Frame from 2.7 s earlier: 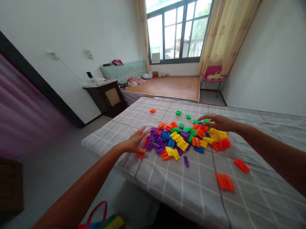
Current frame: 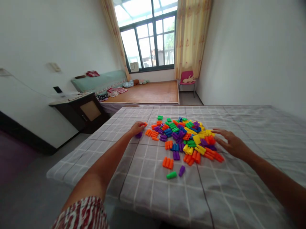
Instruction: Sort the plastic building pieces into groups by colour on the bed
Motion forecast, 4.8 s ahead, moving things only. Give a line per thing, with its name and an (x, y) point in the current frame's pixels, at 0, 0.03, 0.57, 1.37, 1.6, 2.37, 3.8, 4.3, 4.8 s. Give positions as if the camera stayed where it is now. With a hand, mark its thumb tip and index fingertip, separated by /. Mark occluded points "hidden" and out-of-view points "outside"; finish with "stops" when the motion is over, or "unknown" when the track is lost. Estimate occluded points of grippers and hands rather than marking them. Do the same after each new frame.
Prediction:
pile of multicoloured building pieces: (184, 137) (184, 137) (191, 140) (184, 137) (184, 137) (184, 137) (184, 137) (181, 134) (181, 132)
green single-tube piece: (172, 175) (172, 175) (172, 175) (172, 175) (172, 175) (172, 175) (172, 175) (172, 165) hidden
left hand: (145, 125)/(146, 125) (146, 126)/(148, 126) (187, 134)/(186, 128) (160, 130)/(159, 126) (160, 130)/(159, 125) (159, 125)/(156, 121) (158, 131)/(156, 126) (174, 172)/(182, 173) (181, 136)/(179, 127)
right hand: (215, 138)/(211, 133) (217, 138)/(212, 133) (205, 134)/(200, 130) (229, 127)/(224, 127) (221, 129)/(219, 128) (213, 119)/(217, 116) (241, 137)/(243, 131) (200, 148)/(191, 132) (202, 144)/(198, 140)

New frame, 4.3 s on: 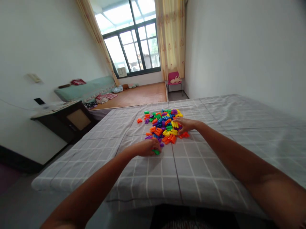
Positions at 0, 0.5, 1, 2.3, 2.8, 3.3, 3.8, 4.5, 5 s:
pile of multicoloured building pieces: (165, 126) (165, 124) (161, 125) (155, 123) stops
orange building piece: hidden hidden hidden hidden (169, 119) (184, 119) (195, 115) stops
left hand: (157, 155)/(163, 154) (163, 127)/(162, 120) (169, 130)/(173, 125) (166, 131)/(170, 128) stops
right hand: (179, 134)/(172, 122) (178, 129)/(176, 128) (182, 117)/(180, 116) (180, 122)/(177, 121) (169, 121)/(168, 119) (186, 120)/(185, 117) (195, 117)/(194, 113) (177, 122)/(175, 118) (196, 115)/(197, 112)

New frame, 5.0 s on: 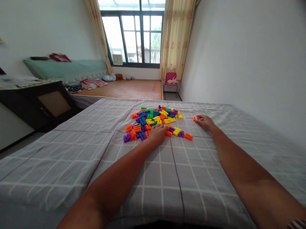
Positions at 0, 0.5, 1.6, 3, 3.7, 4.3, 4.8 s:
blue building piece: hidden hidden (188, 119) (214, 120) (190, 113) stops
right hand: (196, 119)/(196, 116) (194, 120)/(196, 115) (188, 120)/(187, 119) (212, 122)/(214, 119) (188, 112)/(191, 110) (188, 111)/(187, 111) (191, 120)/(192, 118)

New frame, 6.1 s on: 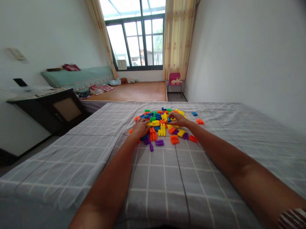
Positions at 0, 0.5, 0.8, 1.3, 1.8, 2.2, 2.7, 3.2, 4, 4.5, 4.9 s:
blue building piece: (170, 119) (204, 110) (201, 113) stops
blue three-tube piece: hidden hidden hidden hidden (153, 117) (169, 120) (199, 107) (207, 113) stops
dark blue building piece: hidden hidden hidden hidden hidden hidden hidden hidden hidden (148, 125) (164, 121)
left hand: (150, 127)/(151, 124) (151, 126)/(154, 126) (151, 127)/(154, 126) (142, 120)/(145, 118) (145, 125)/(148, 124) (145, 125)/(149, 123) (145, 124)/(148, 123) (144, 124)/(147, 123) (141, 121)/(143, 119) (151, 126)/(153, 124) (161, 124)/(162, 121)
right hand: (170, 123)/(169, 118) (202, 113)/(202, 109) (200, 116)/(198, 111) (197, 111)/(196, 108) (158, 119)/(156, 116) (174, 122)/(172, 118) (195, 111)/(197, 108) (208, 112)/(207, 113) (209, 114)/(208, 110) (196, 110)/(192, 108) (171, 126)/(165, 118)

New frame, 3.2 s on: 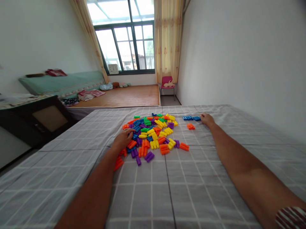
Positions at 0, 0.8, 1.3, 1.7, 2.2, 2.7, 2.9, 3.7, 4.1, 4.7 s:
dark blue building piece: hidden hidden (137, 134) (153, 130) (159, 129) (160, 130) (170, 121) (172, 135) (182, 133) (186, 119)
left hand: (133, 133)/(136, 131) (130, 130)/(132, 127) (140, 135)/(142, 133) (149, 133)/(151, 130) (154, 135)/(155, 129) (156, 140)/(156, 132) (151, 140)/(151, 131) (145, 138)/(147, 134) (139, 132)/(141, 130) (132, 130)/(134, 129)
right hand: (199, 115)/(199, 117) (201, 118)/(200, 114) (186, 115)/(183, 113) (160, 135)/(154, 126) (162, 131)/(157, 128) (162, 132)/(156, 130) (170, 124)/(164, 121) (174, 135)/(171, 132) (186, 128)/(180, 130) (187, 124)/(183, 120)

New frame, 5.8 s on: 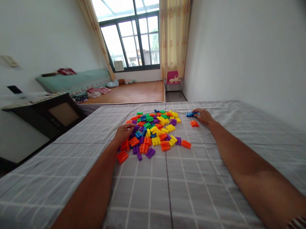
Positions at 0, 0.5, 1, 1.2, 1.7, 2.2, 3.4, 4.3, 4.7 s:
dark blue building piece: (196, 114) (190, 112) (202, 108) (199, 113) (193, 113) (188, 113) (194, 113) (189, 117) (189, 117)
blue building piece: hidden hidden hidden hidden hidden hidden hidden (144, 119) (150, 113)
right hand: (195, 115)/(192, 113) (189, 115)/(186, 110) (201, 111)/(197, 106) (201, 114)/(198, 109) (192, 116)/(191, 112) (187, 117)/(185, 111) (196, 116)/(194, 111) (147, 122)/(143, 119) (148, 115)/(149, 115)

